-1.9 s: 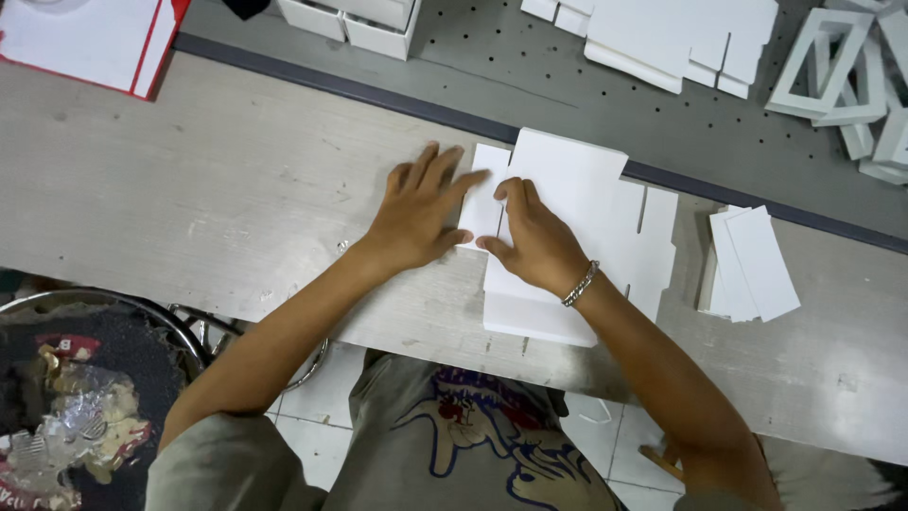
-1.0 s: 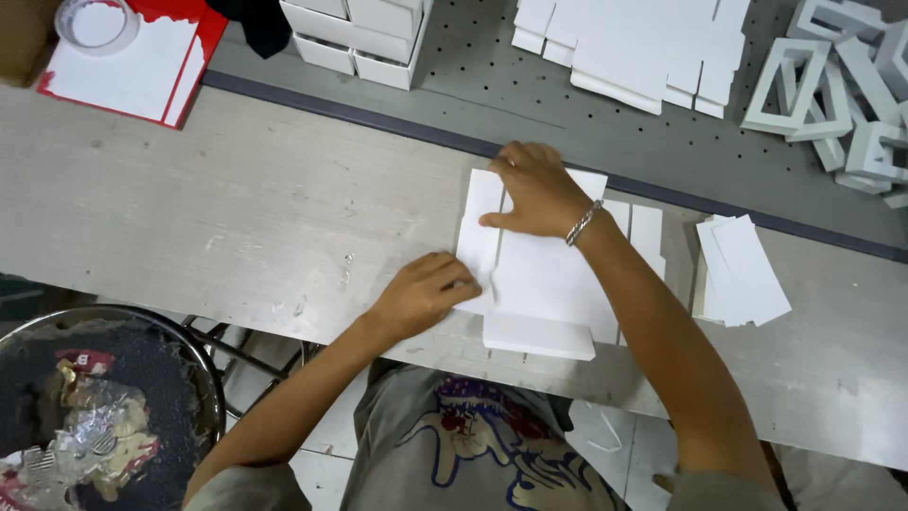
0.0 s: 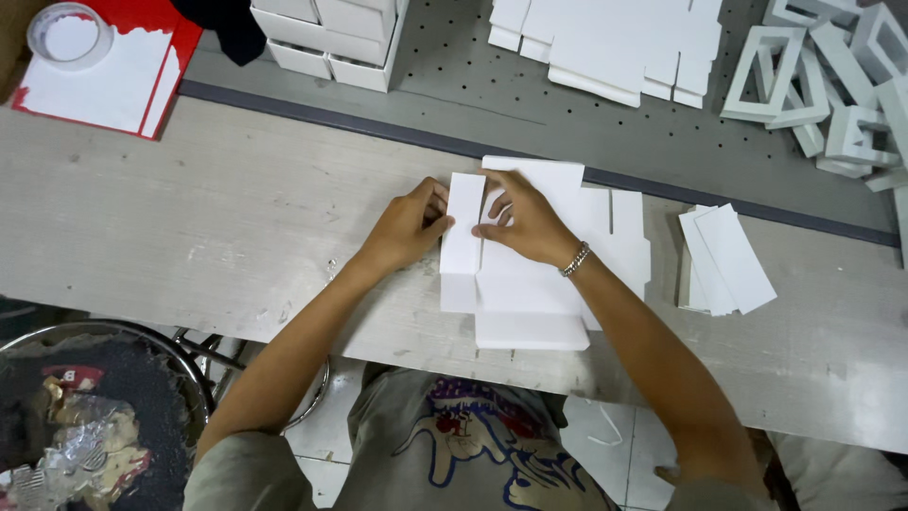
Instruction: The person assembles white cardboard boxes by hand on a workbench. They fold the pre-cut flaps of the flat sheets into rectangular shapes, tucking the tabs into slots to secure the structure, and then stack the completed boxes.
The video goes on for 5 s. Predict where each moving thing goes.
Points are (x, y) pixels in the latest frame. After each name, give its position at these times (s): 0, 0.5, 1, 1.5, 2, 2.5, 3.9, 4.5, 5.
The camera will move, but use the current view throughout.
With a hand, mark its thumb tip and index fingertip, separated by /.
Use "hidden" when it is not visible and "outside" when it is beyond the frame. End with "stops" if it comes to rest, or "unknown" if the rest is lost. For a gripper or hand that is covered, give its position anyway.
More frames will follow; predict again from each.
white cardboard box blank: (536, 255) (535, 256) (531, 252) (532, 253) (532, 257) (576, 207) (527, 221) (522, 218) (519, 214)
left hand: (451, 222)/(452, 203) (449, 226)/(448, 211) (434, 245)/(448, 244) (443, 267)/(450, 243) (450, 218)/(457, 219) (542, 270)/(539, 170) (473, 309)/(482, 302) (472, 300)/(487, 285) (487, 313)/(499, 275)
right hand: (479, 232)/(479, 170) (478, 224)/(475, 211) (490, 259)/(464, 246) (483, 265)/(462, 235) (626, 248)/(647, 219) (609, 266)/(626, 256) (537, 331)/(529, 306) (529, 303)/(522, 295) (514, 319)/(519, 272)

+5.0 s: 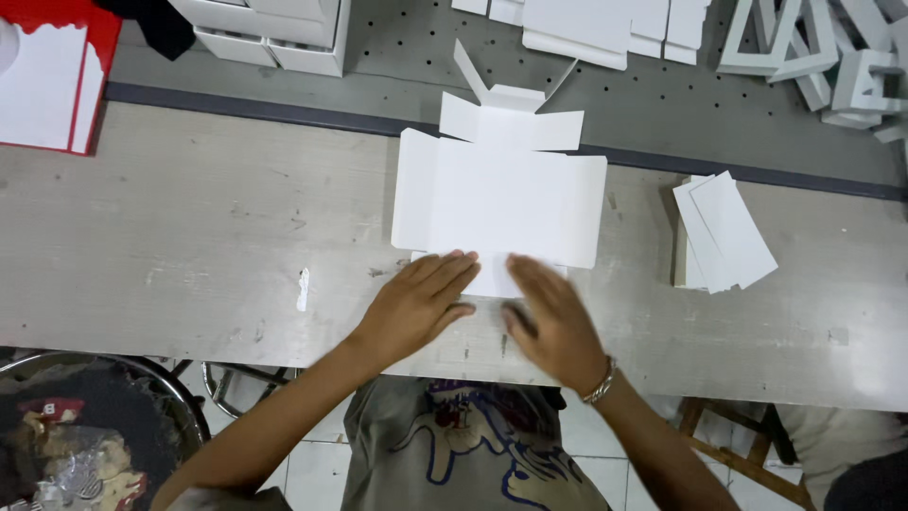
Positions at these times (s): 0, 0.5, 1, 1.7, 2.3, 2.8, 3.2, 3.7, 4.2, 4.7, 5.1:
white cardboard box blank: (499, 202) (500, 202) (486, 196) (486, 200) (534, 219) (508, 226) (510, 225) (507, 224) (504, 230) (527, 236) (534, 246)
left hand: (472, 312)/(482, 270) (469, 276)/(472, 263) (484, 276)/(485, 221) (479, 270)/(476, 213) (465, 254)/(469, 241) (413, 252)/(424, 252) (417, 261)/(423, 248) (427, 236)/(415, 165) (414, 177)/(409, 150) (450, 209)/(428, 152) (453, 222)/(428, 173)
right hand: (502, 314)/(504, 264) (514, 282)/(508, 266) (510, 255)/(505, 211) (514, 264)/(506, 212) (465, 298)/(464, 268) (444, 316)/(430, 259) (454, 267)/(448, 246) (446, 237)/(451, 190) (439, 155)/(440, 109) (453, 178)/(456, 143) (460, 208)/(456, 179)

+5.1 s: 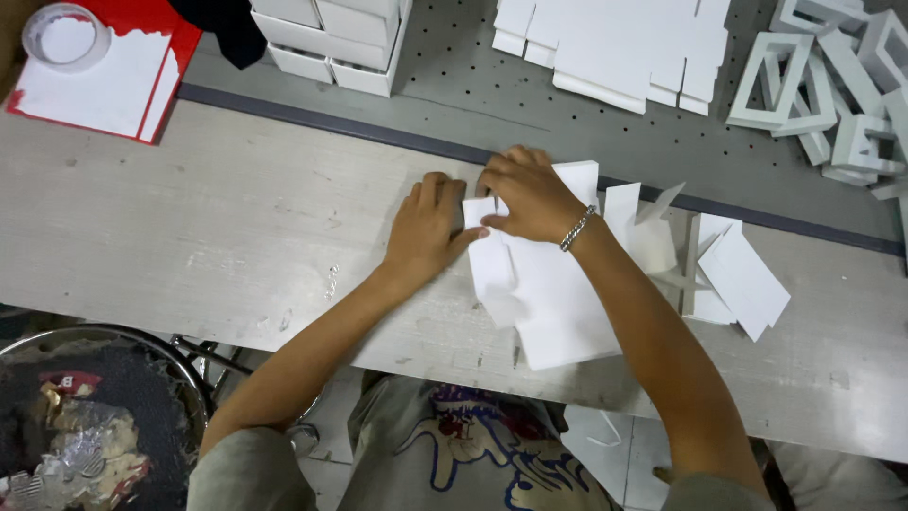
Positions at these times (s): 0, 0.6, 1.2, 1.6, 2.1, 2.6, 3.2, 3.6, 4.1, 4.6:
white cardboard box blank: (553, 263) (535, 256) (538, 249) (534, 242) (543, 252) (526, 258) (522, 252) stops
left hand: (479, 234)/(461, 187) (472, 224)/(469, 200) (450, 230)/(458, 220) (446, 267)/(462, 247) (441, 291)/(443, 246) (437, 269)/(411, 261) (431, 297)/(446, 283) (466, 268)/(475, 265) (488, 252)/(499, 257) (498, 259)/(497, 262)
right hand: (486, 222)/(484, 196) (488, 209)/(483, 172) (481, 233)/(478, 226) (497, 270)/(469, 241) (663, 269)/(725, 217) (597, 343)/(602, 289) (594, 303)/(579, 288) (592, 289)/(588, 280) (542, 275)/(542, 272) (539, 271)/(540, 268)

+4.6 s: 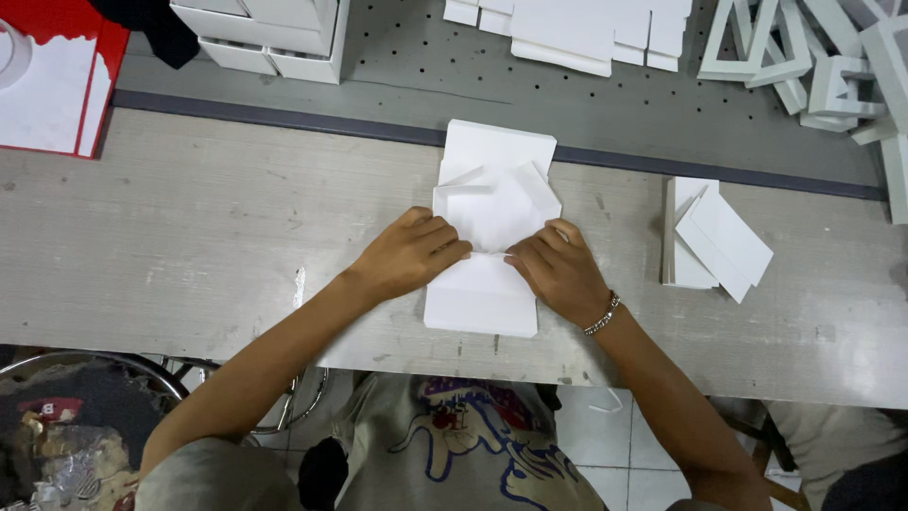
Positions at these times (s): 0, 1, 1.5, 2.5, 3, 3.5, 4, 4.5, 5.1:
white cardboard box blank: (491, 230) (491, 231) (497, 218) (498, 203) (498, 224) stops
left hand: (464, 246)/(464, 250) (423, 269)/(474, 255) (436, 262)/(476, 257) (456, 257)/(454, 177) (442, 257)/(463, 252) (469, 240)/(474, 237) (472, 240)/(471, 240) (474, 236)/(481, 237) (417, 262)/(485, 247)
right hand: (510, 254)/(510, 250) (539, 317)/(503, 247) (528, 272)/(509, 261) (535, 258)/(535, 229) (534, 265)/(524, 258) (515, 247)/(509, 243) (513, 249)/(510, 247) (514, 250)/(509, 248) (544, 296)/(509, 246)

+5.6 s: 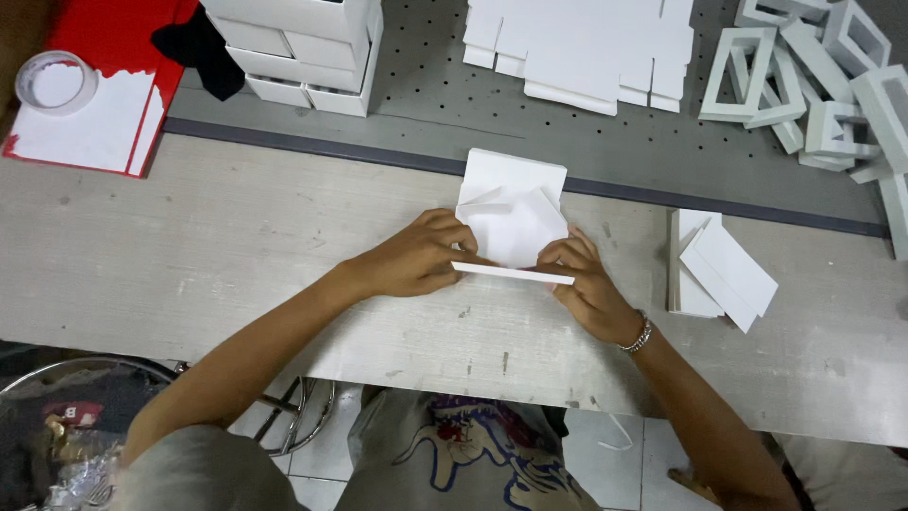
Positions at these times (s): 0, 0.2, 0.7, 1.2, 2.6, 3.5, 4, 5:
left hand: (464, 278)/(482, 272) (461, 265)/(482, 237) (470, 270)/(471, 250) (467, 254)/(468, 259) (499, 276)/(500, 273) (501, 279)/(498, 264) (475, 279)/(473, 271) (483, 277)/(490, 282)
right hand: (550, 280)/(528, 278) (548, 265)/(568, 232) (527, 276)/(535, 255) (524, 274)/(538, 268) (546, 280)/(529, 275) (508, 282)/(514, 275) (485, 293)/(491, 281) (499, 301)/(502, 291)

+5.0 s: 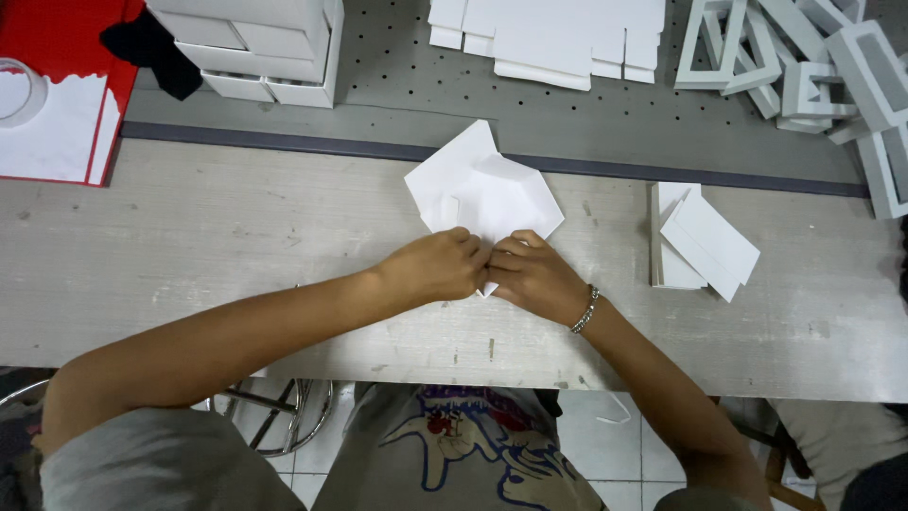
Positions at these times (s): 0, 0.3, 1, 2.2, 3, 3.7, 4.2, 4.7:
white cardboard box blank: (485, 210) (481, 207) (481, 211) (488, 264) (486, 262) (486, 262) (494, 245) (497, 239)
left hand: (464, 266)/(471, 270) (456, 278)/(468, 272) (493, 311)/(491, 274) (467, 268)/(459, 260) (462, 260)/(467, 261) (422, 277)/(466, 259) (437, 272)/(467, 268) (448, 261)/(475, 233)
right hand: (482, 288)/(484, 278) (490, 286)/(493, 273) (492, 290)/(491, 266) (508, 262)/(506, 263) (505, 266)/(501, 264) (534, 303)/(501, 266) (521, 283)/(505, 274) (522, 258)/(526, 231)

